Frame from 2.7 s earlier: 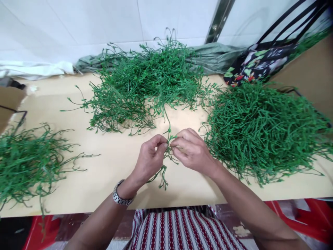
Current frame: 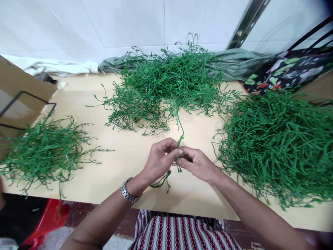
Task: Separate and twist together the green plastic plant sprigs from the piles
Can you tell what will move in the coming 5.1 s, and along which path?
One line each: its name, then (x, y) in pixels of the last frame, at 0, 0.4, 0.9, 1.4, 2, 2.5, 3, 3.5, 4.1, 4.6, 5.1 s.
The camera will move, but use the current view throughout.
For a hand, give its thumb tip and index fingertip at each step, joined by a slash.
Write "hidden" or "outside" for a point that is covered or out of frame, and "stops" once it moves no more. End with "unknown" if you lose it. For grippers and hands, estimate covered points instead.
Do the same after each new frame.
green plastic plant sprig: (177, 154) (163, 151) (173, 154) (165, 149) (169, 153) (169, 154) (169, 145) (171, 144) (177, 141) (179, 148) (186, 145)
small bunch of green stem pieces: hidden hidden (188, 148) (209, 145) hidden hidden (178, 149) (190, 147) (209, 144) (207, 143) hidden
left hand: (182, 150)/(177, 154) (167, 139)/(162, 142) (178, 143)/(173, 145) (172, 140)/(163, 142) (172, 144)/(166, 145) (173, 145)/(168, 147) (171, 138)/(166, 139) (174, 138)/(166, 134) (176, 121)/(169, 124) (178, 134)/(170, 134) (187, 131)/(183, 130)
right hand: (175, 161)/(178, 162) (170, 151)/(174, 159) (183, 149)/(183, 154) (207, 145)/(202, 144) (177, 154)/(172, 152) (177, 152)/(172, 148) (171, 152)/(169, 147) (174, 147)/(173, 150) (196, 148)/(195, 154) (200, 147)/(197, 150) outside/(324, 108)

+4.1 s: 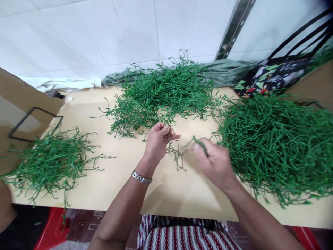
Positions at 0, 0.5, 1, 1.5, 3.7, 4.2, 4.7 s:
green plastic plant sprig: (172, 144) (173, 150) (178, 147) (168, 152) hidden hidden hidden
left hand: (170, 126)/(164, 129) (171, 137)/(165, 138) (178, 134)/(174, 133) (164, 137)/(161, 140) unknown
right hand: (188, 149)/(188, 155) (193, 148)/(190, 151) (308, 110)/(302, 107) (215, 159)/(209, 137) (209, 165)/(205, 163) unknown

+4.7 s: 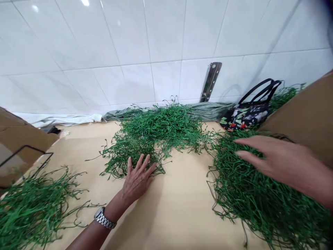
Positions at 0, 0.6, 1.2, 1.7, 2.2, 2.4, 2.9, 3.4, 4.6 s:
green plastic plant sprig: hidden (139, 142) (159, 176) (175, 201) (174, 198) (174, 195) (164, 196) (167, 198) (165, 205)
left hand: (152, 175)/(157, 165) (159, 186)/(162, 174) (146, 163)/(150, 157) (141, 208)/(152, 199) (161, 211)/(168, 207) (149, 214)/(158, 211) (138, 195)/(138, 196) (146, 205)/(151, 195) (162, 187)/(162, 191)
right hand: (226, 149)/(221, 140) (138, 142)/(140, 143) (175, 175)/(167, 175) (192, 211)/(178, 204) (188, 200)/(178, 196) (192, 190)/(183, 186) (184, 194)/(180, 187) (182, 194)/(181, 198) (174, 203)/(169, 200)

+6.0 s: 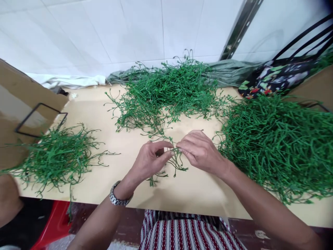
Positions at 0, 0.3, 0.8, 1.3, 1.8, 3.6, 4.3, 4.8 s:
green plastic plant sprig: (175, 154) (174, 152) (179, 141) (182, 148) (186, 157) (208, 194) (190, 149) (188, 151)
left hand: (172, 152)/(173, 151) (170, 151)/(170, 154) (174, 152)/(173, 154) (175, 158)/(180, 159) (177, 171)/(172, 179) unknown
right hand: (182, 147)/(178, 149) (187, 145)/(178, 140) (174, 156)/(173, 150) (182, 159)/(179, 158) (189, 168)/(190, 176) (203, 193)/(212, 197) (180, 164)/(179, 162) (185, 166)/(186, 165)

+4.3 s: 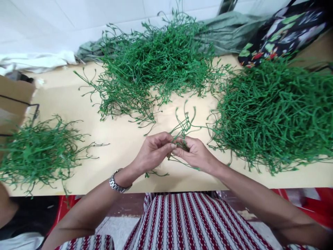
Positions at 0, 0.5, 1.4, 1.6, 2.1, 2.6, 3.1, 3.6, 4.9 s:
green plastic plant sprig: (181, 133) (178, 135) (183, 149) (172, 131) (170, 131) (171, 140) (169, 129) (167, 129) hidden
small bunch of green stem pieces: (184, 147) (188, 146) (184, 145) (183, 144) (185, 151) (188, 156) (189, 139) (182, 145) (199, 171)
left hand: (179, 144)/(173, 147) (180, 151)/(175, 147) (172, 157)/(169, 162) (173, 146)/(169, 149) (176, 151)/(172, 149) (171, 156)/(167, 155) (175, 143)/(168, 143) (175, 139)/(167, 141) unknown
right hand: (171, 150)/(170, 148) (175, 153)/(178, 151) (181, 152)/(182, 155) (173, 148)/(171, 147) (174, 153)/(179, 158) (179, 165)/(183, 170) (182, 140)/(180, 144) (172, 147)/(171, 145) (198, 177)/(197, 178)

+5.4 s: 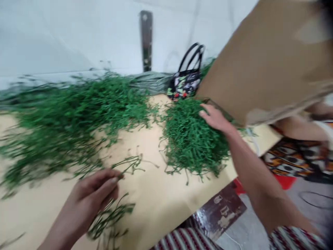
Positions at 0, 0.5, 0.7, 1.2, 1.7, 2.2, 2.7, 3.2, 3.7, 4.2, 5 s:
green plastic plant sprig: (124, 168) (133, 178) (131, 188) (128, 194) (129, 194) (128, 191) (125, 193) (130, 195) (127, 204) (131, 207) (134, 202)
left hand: (118, 180)/(116, 179) (117, 194)/(122, 194) (117, 198)/(122, 201) (116, 200)/(120, 196) (121, 200)/(126, 206) (119, 200)/(126, 195) (117, 201)/(120, 206) (127, 206)/(133, 203) (127, 205)/(127, 208) (129, 204)/(129, 206) (126, 206)/(126, 217)

